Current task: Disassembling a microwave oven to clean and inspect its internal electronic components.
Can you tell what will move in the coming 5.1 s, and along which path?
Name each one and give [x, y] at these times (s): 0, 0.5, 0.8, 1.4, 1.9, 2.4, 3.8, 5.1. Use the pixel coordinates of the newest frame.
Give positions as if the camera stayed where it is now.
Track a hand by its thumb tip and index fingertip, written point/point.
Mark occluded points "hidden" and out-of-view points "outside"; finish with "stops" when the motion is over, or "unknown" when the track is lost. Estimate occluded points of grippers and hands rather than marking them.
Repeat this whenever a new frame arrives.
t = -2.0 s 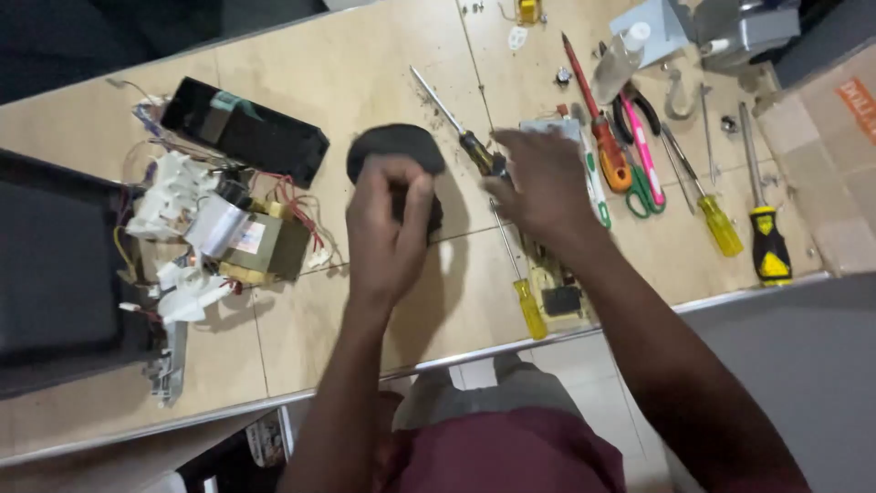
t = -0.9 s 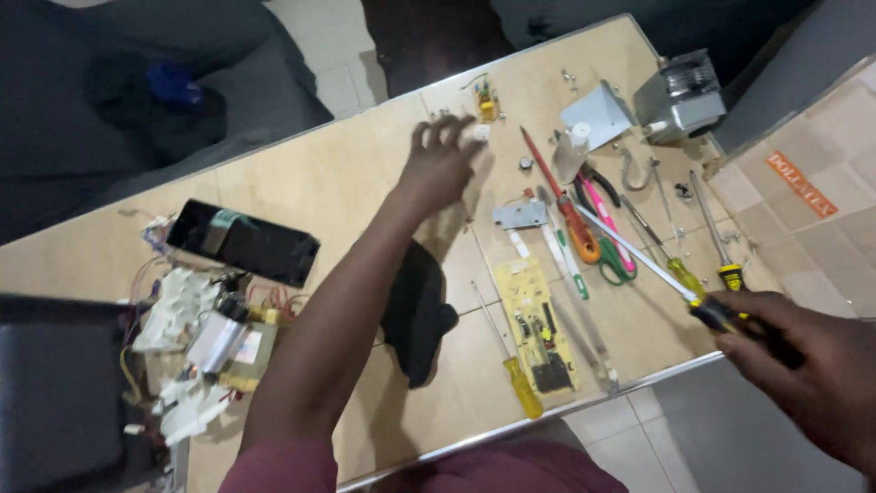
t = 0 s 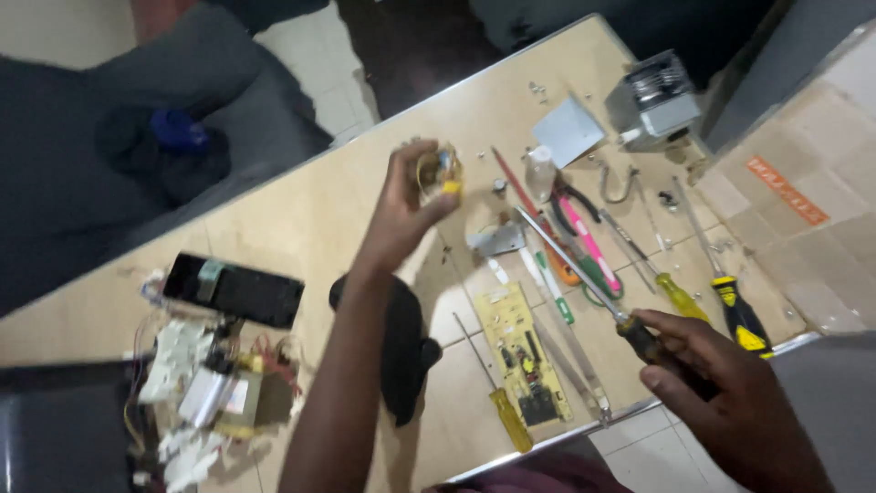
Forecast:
long screwdriver with dark black-and-amber handle: [621, 322] [523, 386] [525, 410] [467, 427] [405, 426] [444, 333] [435, 187] [435, 187]
small circuit board with yellow capacitor: [442, 174] [258, 415] [228, 480] outside outside [282, 490] [312, 415] outside
left hand: [456, 197]/[436, 147] [263, 419]/[284, 361] [248, 467]/[268, 413] outside/[237, 463] outside/[337, 411] outside/[314, 395] [351, 429]/[326, 353] outside/[349, 477]
right hand: [648, 376]/[638, 316] [583, 424]/[554, 366] [585, 448]/[551, 382] outside/[460, 475] [384, 488]/[397, 470] [450, 369]/[459, 344] [408, 299]/[403, 278] outside/[342, 471]

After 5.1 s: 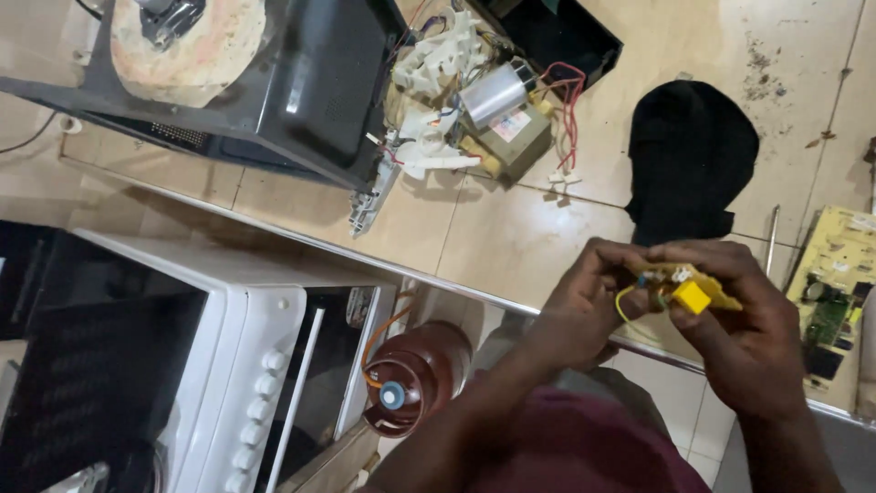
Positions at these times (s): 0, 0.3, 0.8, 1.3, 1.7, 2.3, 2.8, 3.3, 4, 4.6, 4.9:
small circuit board with yellow capacitor: [682, 286] [623, 265] [651, 238] [617, 213] [659, 221] [684, 199] [802, 257] [781, 224] [730, 240] [811, 287] [800, 292]
multicoloured wire harness with white connectors: [418, 38] [418, 38] [418, 38] [418, 38] [418, 38] outside outside outside [355, 62] [364, 73] [364, 73]
grey plastic latch bracket: [371, 196] [371, 196] [371, 196] [385, 194] [394, 208] [391, 183] stops
left hand: [644, 291]/[638, 268] [585, 271]/[610, 248] [435, 230]/[439, 216] [399, 222]/[355, 202] [410, 235]/[373, 210] [415, 14]/outside outside outside [358, 125]/[338, 95] [546, 209]/[518, 166] [745, 328]/[769, 238]
right hand: [675, 299]/[671, 256] [603, 288]/[625, 223] [659, 225]/[659, 176] [642, 194]/[623, 140] [683, 194]/[664, 137] [665, 231]/[671, 152] [771, 286]/[786, 203] [790, 256]/[756, 180] [713, 252]/[730, 189] [787, 316]/[814, 268] [782, 324]/[798, 267]

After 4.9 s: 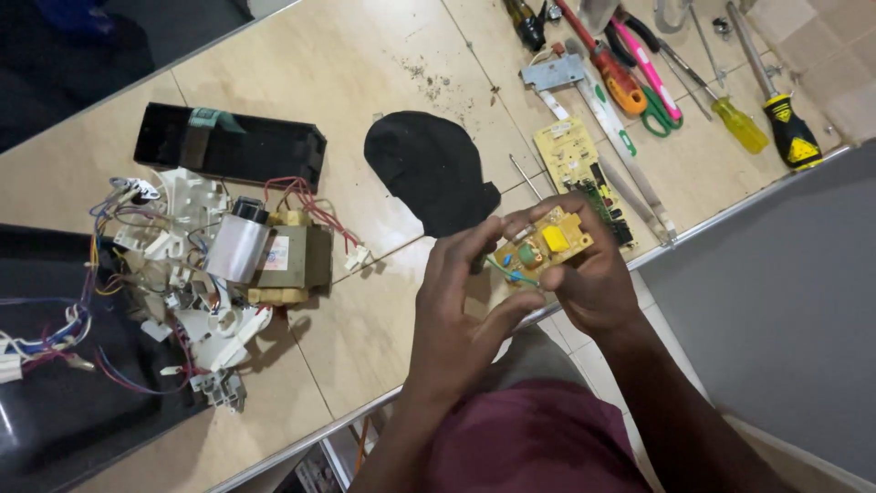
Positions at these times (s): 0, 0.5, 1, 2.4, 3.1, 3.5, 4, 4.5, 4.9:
small circuit board with yellow capacitor: [542, 246] [538, 305] [702, 185] [685, 177] [685, 177] [685, 177] [685, 177] [701, 172] [717, 178]
long yellow-and-green display control board: [582, 178] [582, 178] [582, 178] [585, 189] [346, 392] [293, 410] [304, 397] stops
left hand: [539, 296]/[498, 221] [518, 330]/[501, 254] [555, 336]/[543, 269] [569, 207]/[566, 177] [322, 428]/[335, 434] [296, 474]/[250, 461] [431, 325]/[402, 303] [554, 280]/[543, 253] [532, 303]/[522, 279]
right hand: [551, 280]/[533, 219] [545, 340]/[540, 277] [683, 198]/[718, 174] [653, 205]/[605, 213] [388, 418]/[376, 384] [342, 412]/[325, 390] [618, 214]/[624, 203] [694, 198]/[718, 183] [706, 193]/[731, 168]

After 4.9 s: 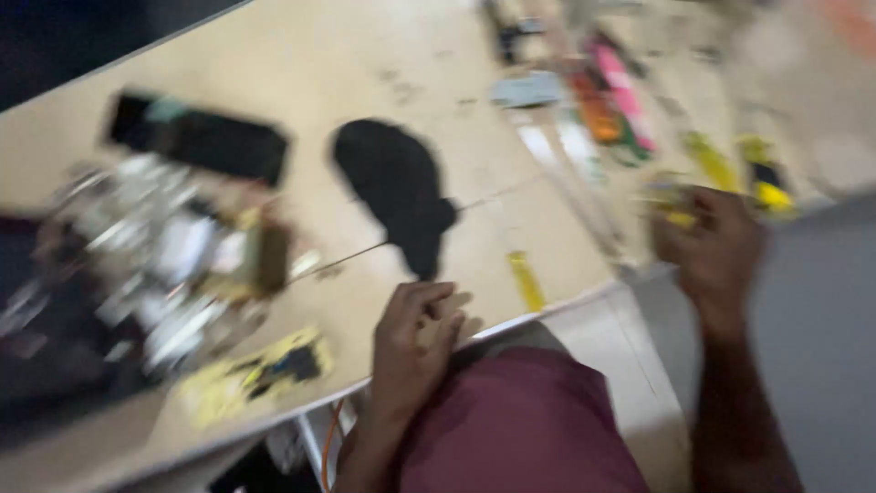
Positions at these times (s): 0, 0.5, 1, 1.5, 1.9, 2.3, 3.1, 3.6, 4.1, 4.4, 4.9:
small circuit board with yellow capacitor: [671, 204] [301, 312] stops
black cloth: [397, 189] [397, 189] [372, 182] [404, 177] [359, 167] [306, 75] [409, 141] stops
magnetron (finned metal block): hidden hidden outside outside outside outside outside outside outside [646, 23] [391, 250]
left hand: [459, 315]/[452, 290] [193, 383]/[192, 367] [368, 265]/[349, 234] [334, 174]/[331, 144] [223, 151]/[207, 115] [250, 142]/[245, 112] [321, 62]/[331, 30] outside [413, 42]/[417, 13] [448, 199]/[435, 144] [271, 379]/[254, 355]
right hand: [661, 218]/[688, 195] [312, 324]/[310, 300] [393, 189]/[404, 127] [373, 220]/[375, 104] [325, 197]/[307, 139] [262, 63]/[245, 11] [367, 130]/[426, 59] outside outside [600, 80]/outside [366, 310]/[357, 209]

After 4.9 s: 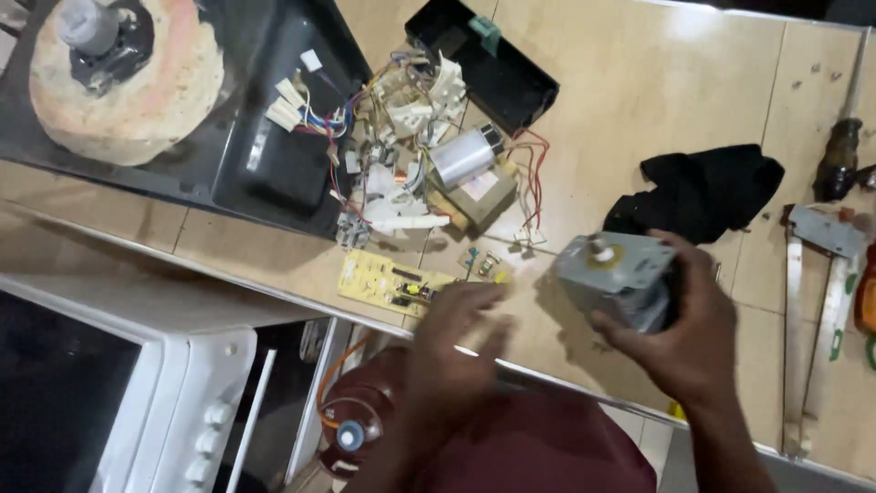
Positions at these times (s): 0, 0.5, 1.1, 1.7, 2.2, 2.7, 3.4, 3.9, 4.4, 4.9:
black cloth: [698, 194] [698, 194] [698, 194] [681, 221] [698, 167] [705, 131] [772, 123] [785, 142] [639, 135] [608, 175]
magnetron (finned metal block): [617, 281] [549, 273] [594, 281] [594, 281] [594, 281] [594, 281] [594, 281] [594, 281] [573, 266] [577, 257]
left hand: [510, 321]/[504, 292] [548, 262]/[551, 241] [716, 273]/[729, 224] [740, 195]/[766, 164] [716, 156]/[742, 119] [725, 108]/[741, 86] [748, 110]/[814, 68] [771, 120]/[812, 55] [617, 339]/[654, 288] [630, 340]/[650, 280]
right hand: [592, 319]/[651, 237] [527, 296]/[575, 238] [836, 255]/outside outside [770, 223]/[782, 225] [837, 66]/[837, 72] [697, 219]/[710, 175] [802, 152]/[844, 75] [628, 65]/[634, 58] [688, 201]/[699, 176]

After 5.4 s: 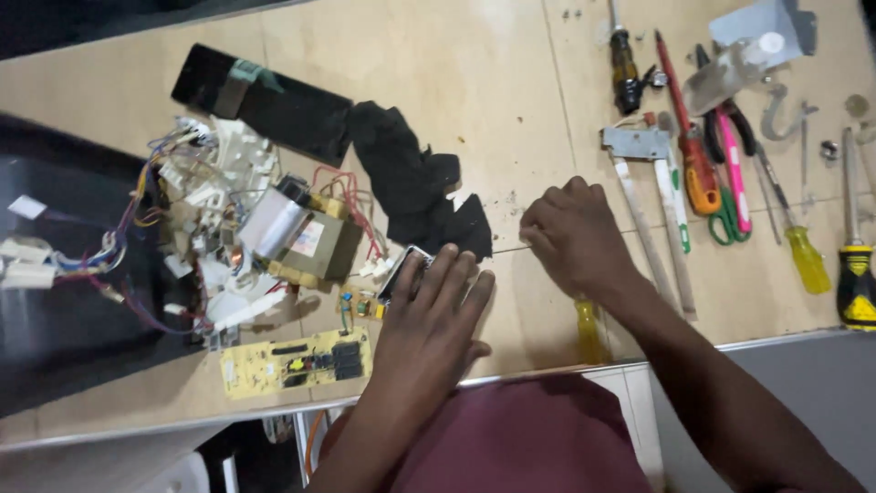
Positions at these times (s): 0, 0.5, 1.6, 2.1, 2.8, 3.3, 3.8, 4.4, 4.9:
black cloth: [415, 185] [415, 185] [473, 224] [439, 149] [521, 180] [565, 248] [569, 256] [654, 245] [656, 245]
magnetron (finned metal block): [422, 281] [420, 274] [330, 272] [403, 258] [431, 172] [454, 178] [443, 176] stops
thin screwdriver with yellow handle: [584, 307] [584, 307] [584, 307] [584, 307] hidden hidden [701, 333] [805, 305] [774, 249]
left hand: [482, 353]/[485, 275] [460, 309]/[483, 267] [291, 284]/[363, 255] [396, 278]/[428, 265] [451, 172]/[467, 162] [429, 193]/[492, 163] [550, 286]/[565, 200] [664, 261]/[626, 205] [672, 261]/[631, 202]
right hand: [517, 225]/[524, 232] [574, 17]/[577, 18] [459, 263]/[442, 236] [419, 188]/[413, 138] [469, 219]/[524, 151] [557, 306]/[597, 244] [698, 350]/[701, 308] [797, 324]/[812, 271] [762, 273]/[777, 237]

